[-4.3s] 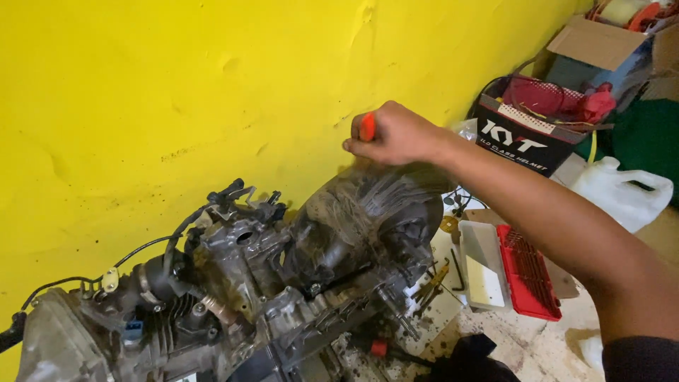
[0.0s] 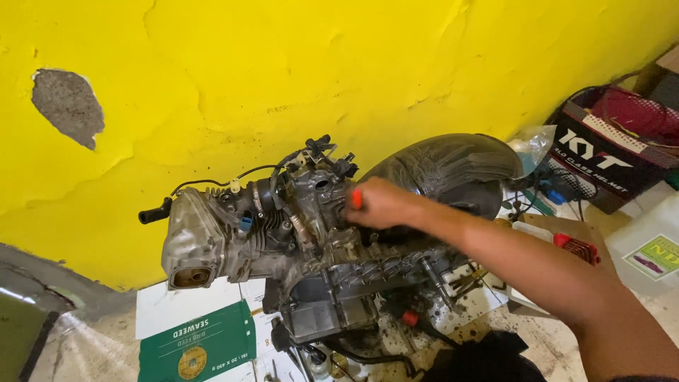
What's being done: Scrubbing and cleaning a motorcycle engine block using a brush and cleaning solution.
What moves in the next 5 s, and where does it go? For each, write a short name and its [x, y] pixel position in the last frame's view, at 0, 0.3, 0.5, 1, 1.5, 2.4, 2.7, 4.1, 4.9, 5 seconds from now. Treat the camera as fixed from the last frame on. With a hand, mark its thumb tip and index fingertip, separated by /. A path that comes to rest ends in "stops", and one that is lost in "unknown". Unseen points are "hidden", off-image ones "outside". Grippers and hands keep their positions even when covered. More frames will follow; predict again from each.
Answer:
orange-handled paintbrush: [355, 202] [428, 228] [436, 324] [404, 355] [426, 379] stops
spray bottle of green cleaner: [317, 363] [317, 363] [317, 363] [317, 363] [325, 369] [420, 348] [422, 353] [416, 292] [417, 284] [424, 292]
right hand: [351, 228]/[362, 221] [419, 226]/[418, 218] [427, 326]/[423, 319] [410, 362]/[386, 341] outside/[347, 346] [400, 284]/[393, 236] [380, 282]/[364, 239] [330, 236]/[317, 215] [332, 232]/[318, 209] [339, 244]/[323, 220]

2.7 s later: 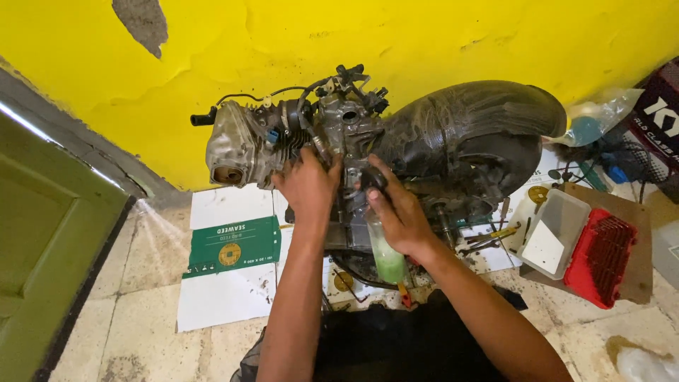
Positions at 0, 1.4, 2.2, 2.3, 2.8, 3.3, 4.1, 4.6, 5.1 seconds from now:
spray bottle of green cleaner: [384, 240] [388, 190] [395, 188] [396, 193] [405, 200] [419, 213] [393, 190] [390, 207] [340, 282]
engine hose with metal sleeve: [319, 145] [328, 152] [323, 151] [327, 150] [335, 156] [336, 152] [328, 154] stops
left hand: [339, 162]/[314, 158] [344, 167]/[332, 160] [353, 170]/[330, 168] [352, 171]/[331, 167] [350, 168]/[346, 159] [344, 165]/[347, 153] [346, 170]/[328, 159] [337, 165]/[326, 157] [341, 164]/[331, 153]
right hand: [373, 194]/[369, 158] [334, 145]/[330, 129] [340, 145]/[334, 126] [343, 156]/[336, 137] [353, 162]/[341, 142] [366, 180]/[354, 161] [333, 154]/[328, 135] [362, 165]/[356, 140] [331, 279]/[322, 263]

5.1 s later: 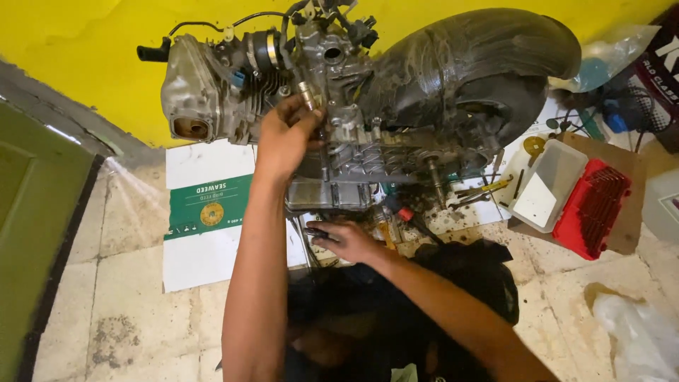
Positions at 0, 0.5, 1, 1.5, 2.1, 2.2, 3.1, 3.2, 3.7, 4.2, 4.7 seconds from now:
orange-handled paintbrush: [385, 232] [385, 232] [389, 236] [418, 132] [365, 102] [382, 102] [335, 124] [337, 110] [360, 130] [364, 129] [366, 139]
engine hose with metal sleeve: [308, 97] [310, 97] [314, 102] [327, 126] [328, 128] [325, 123] [316, 134] [321, 131] stops
left hand: [320, 112]/[309, 100] [320, 112]/[311, 99] [320, 114]/[315, 101] [339, 142]/[322, 119] [351, 144]/[329, 126] [349, 144]/[320, 119] [349, 149]/[332, 142] [348, 145]/[329, 137] [324, 148]/[330, 136] [322, 151]/[330, 136] [319, 148]/[327, 125]
right hand: [316, 239]/[306, 223] [302, 237]/[304, 224] [393, 244]/[381, 237] [405, 147]/[406, 143] [363, 99]/[367, 101] [379, 95]/[386, 109] [334, 134]/[341, 130] [332, 121]/[337, 117] [357, 131]/[364, 129] [360, 132]/[366, 133] [361, 137]/[365, 139]

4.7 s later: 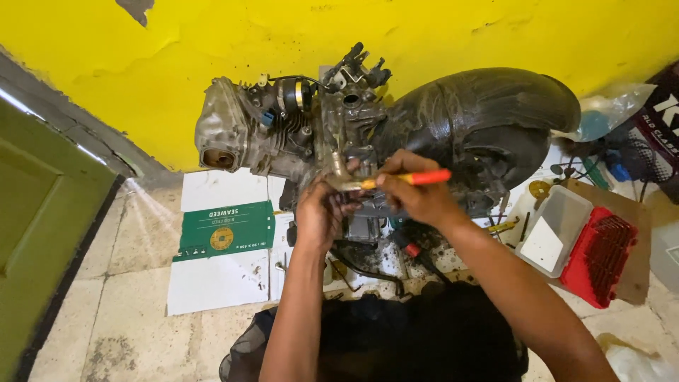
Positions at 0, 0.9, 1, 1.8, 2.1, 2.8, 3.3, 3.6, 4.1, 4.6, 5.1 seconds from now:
orange-handled paintbrush: [387, 181] [381, 179] [382, 158] [381, 165] [377, 167] [391, 173] [366, 190] [368, 172] [373, 173] [374, 168] [372, 178]
engine hose with metal sleeve: [339, 164] [337, 166] [338, 171] [346, 174] [347, 167] [344, 174] [336, 171] [333, 180] stops
left hand: [338, 184]/[346, 163] [336, 184]/[345, 169] [341, 184]/[346, 168] [369, 188]/[340, 185] [371, 184]/[349, 187] [344, 195]/[355, 191] [320, 194]/[336, 212] [325, 200]/[332, 207] [325, 200]/[339, 205] [323, 198]/[330, 206] [321, 199]/[327, 204]
right hand: [379, 176]/[383, 178] [372, 177]/[377, 178] [380, 155]/[383, 163] [366, 165]/[373, 161] [371, 167]/[376, 167] [376, 178]/[375, 169] [353, 204]/[355, 191] [356, 183]/[357, 178] [359, 186]/[360, 180] [359, 174]/[358, 167] [354, 182]/[353, 176]

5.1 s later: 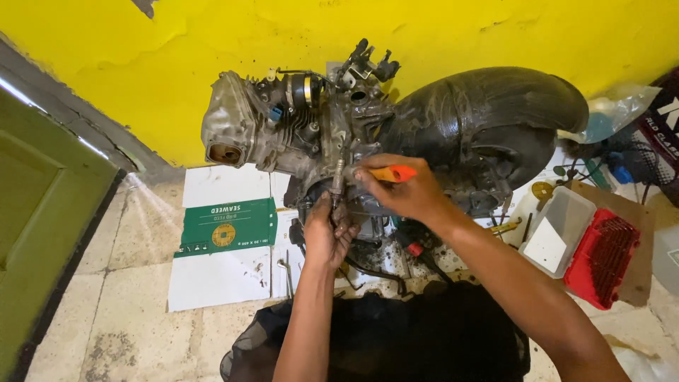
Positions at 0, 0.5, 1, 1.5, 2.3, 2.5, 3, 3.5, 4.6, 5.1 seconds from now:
orange-handled paintbrush: [380, 174] [384, 174] [385, 172] [373, 184] [388, 193] [394, 180] [392, 178] [382, 197] [379, 182] [400, 185]
engine hose with metal sleeve: [338, 176] [341, 169] [347, 173] [340, 182] [350, 186] [353, 172] [346, 170] [341, 179] [344, 179] [347, 182]
left hand: [327, 195]/[333, 201] [350, 192]/[339, 187] [336, 192]/[348, 202] [334, 189]/[348, 204] [345, 195]/[358, 207] [339, 184]/[356, 204] [340, 185]/[344, 211] [330, 193]/[343, 206] [333, 196]/[342, 194] [344, 206]/[350, 194]
right hand: [362, 178]/[361, 173] [368, 193]/[366, 171] [369, 177]/[367, 172] [358, 188]/[364, 181] [377, 195]/[375, 191] [383, 185]/[380, 178] [375, 180]/[374, 174] [355, 200]/[355, 191] [361, 183]/[362, 186] [382, 179]/[383, 182]

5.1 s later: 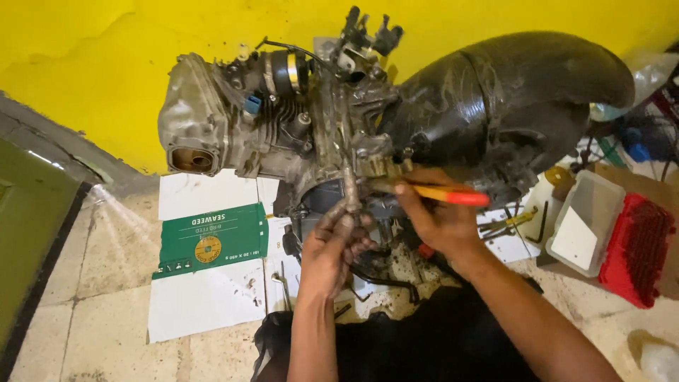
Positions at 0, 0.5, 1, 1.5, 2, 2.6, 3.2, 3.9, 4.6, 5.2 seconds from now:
orange-handled paintbrush: [422, 191] [406, 218] [400, 200] [400, 196] [396, 216] [426, 200] [395, 160] [409, 172] [414, 157] [341, 108]
engine hose with metal sleeve: [350, 187] [350, 183] [351, 191] [352, 195] [349, 185] [350, 185] [351, 192] [342, 188] [328, 187] [297, 184]
left hand: [348, 218]/[354, 201] [365, 215]/[359, 207] [366, 214]/[353, 212] [369, 215]/[350, 215] [372, 211]/[350, 221] [370, 215]/[363, 221] [356, 220]/[356, 206] [347, 216]/[351, 204] [314, 212]/[332, 197] [278, 209]/[301, 199]
right hand: [398, 184]/[399, 188] [380, 204]/[380, 229] [374, 199]/[373, 193] [374, 204]/[366, 185] [380, 217]/[369, 207] [405, 195]/[401, 194] [365, 162]/[362, 158] [388, 179]/[387, 162] [389, 152]/[380, 148] [331, 132]/[342, 130]

